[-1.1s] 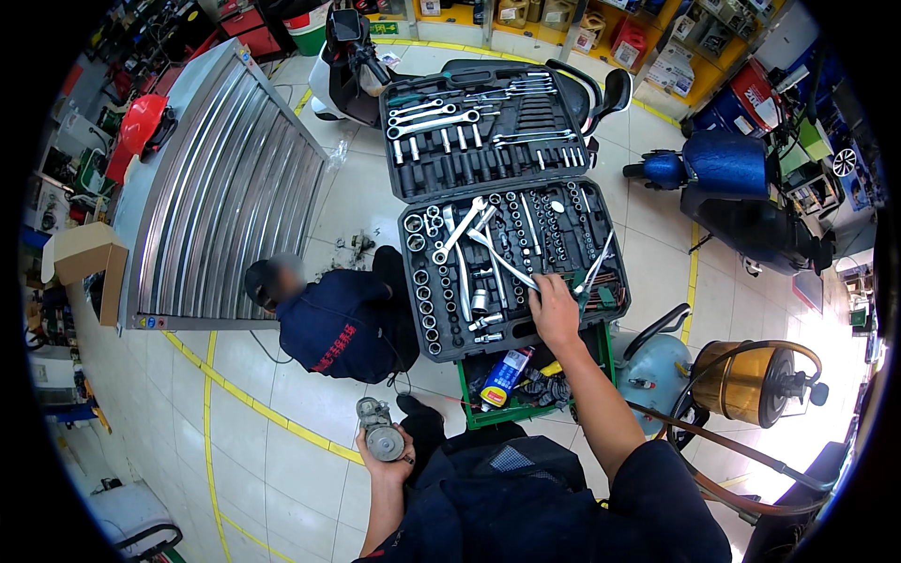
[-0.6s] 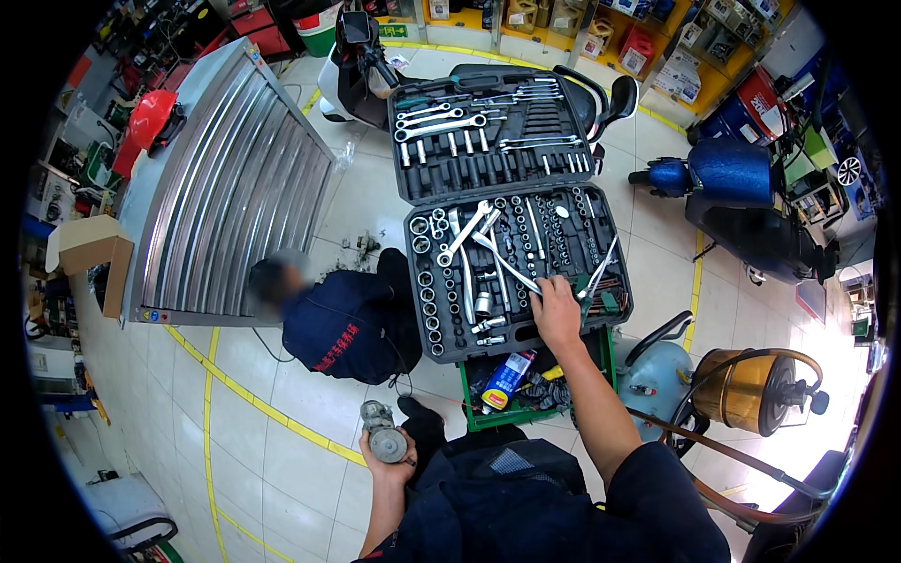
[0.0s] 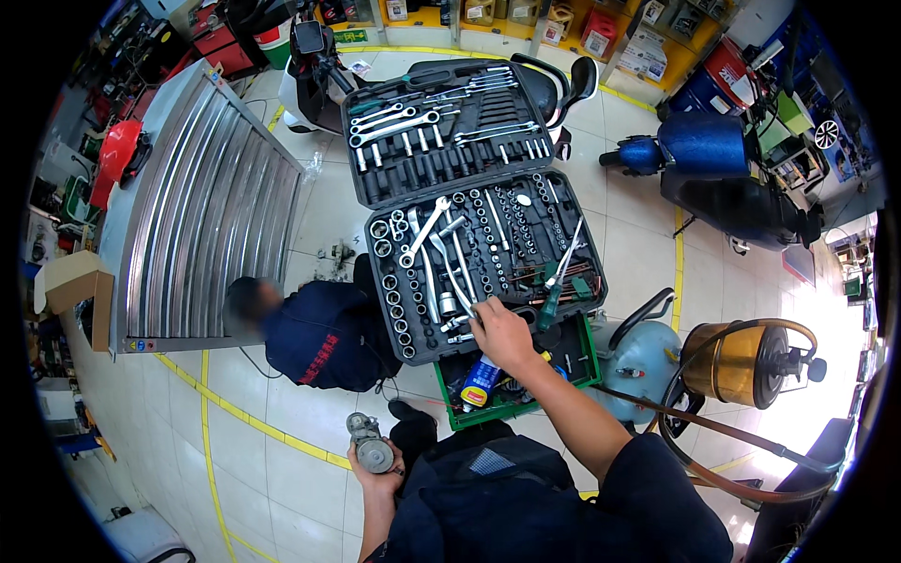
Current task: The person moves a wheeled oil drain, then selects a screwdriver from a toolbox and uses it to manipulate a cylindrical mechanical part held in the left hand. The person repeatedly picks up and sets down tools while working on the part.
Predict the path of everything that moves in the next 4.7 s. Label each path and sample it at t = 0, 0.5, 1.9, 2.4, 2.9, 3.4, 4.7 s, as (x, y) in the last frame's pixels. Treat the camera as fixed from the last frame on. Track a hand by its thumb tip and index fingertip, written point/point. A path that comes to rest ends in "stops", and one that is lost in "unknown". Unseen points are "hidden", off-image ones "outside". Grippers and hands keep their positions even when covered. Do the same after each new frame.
grey cylindrical starter motor: (370, 446) (365, 448) (379, 454) (383, 462) (381, 461) (384, 470) (363, 486)
green-handled ratchet wrench: (559, 277) (556, 278) (513, 229) (513, 229) (513, 229) (513, 229) hidden
short dark driver with chrome head: hidden hidden (546, 265) (537, 262) (531, 300) (556, 253) (368, 475)
left hand: (346, 440)/(371, 435) (343, 441)/(367, 439) (353, 449)/(382, 445) (355, 458)/(383, 453) (355, 456)/(384, 452) (357, 465)/(384, 460) (345, 482)/(362, 476)
right hand: (471, 320)/(479, 314) (543, 295)/(558, 305) (553, 276)/(542, 256) (543, 274)/(537, 252) (530, 310)/(523, 289) (556, 269)/(554, 246) (371, 477)/(371, 473)

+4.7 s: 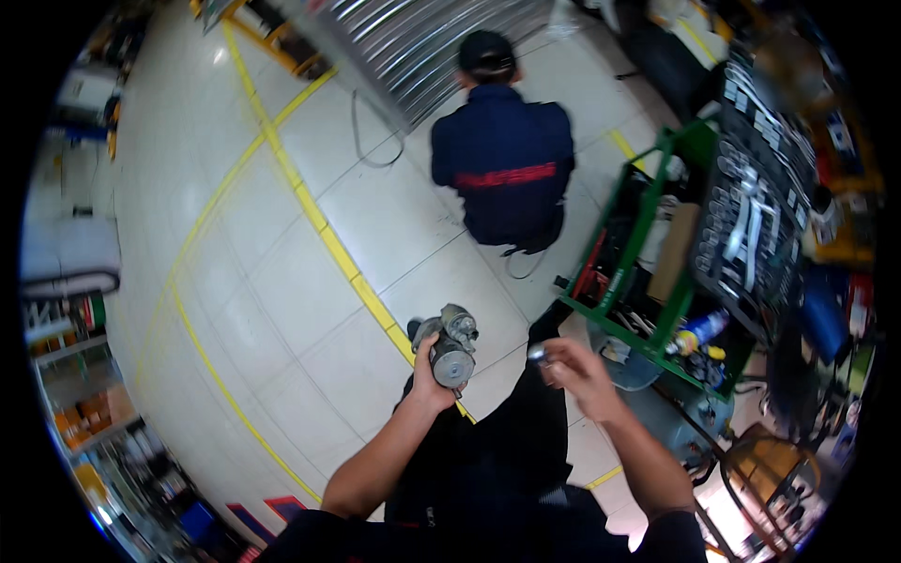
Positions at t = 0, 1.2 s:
grey cylindrical starter motor: (450, 352) (350, 331)
short dark driver with chrome head: (542, 356) (385, 328)
left hand: (433, 333)/(456, 339) (337, 337)/(346, 318)
right hand: (551, 362)/(545, 355) (386, 323)/(382, 327)

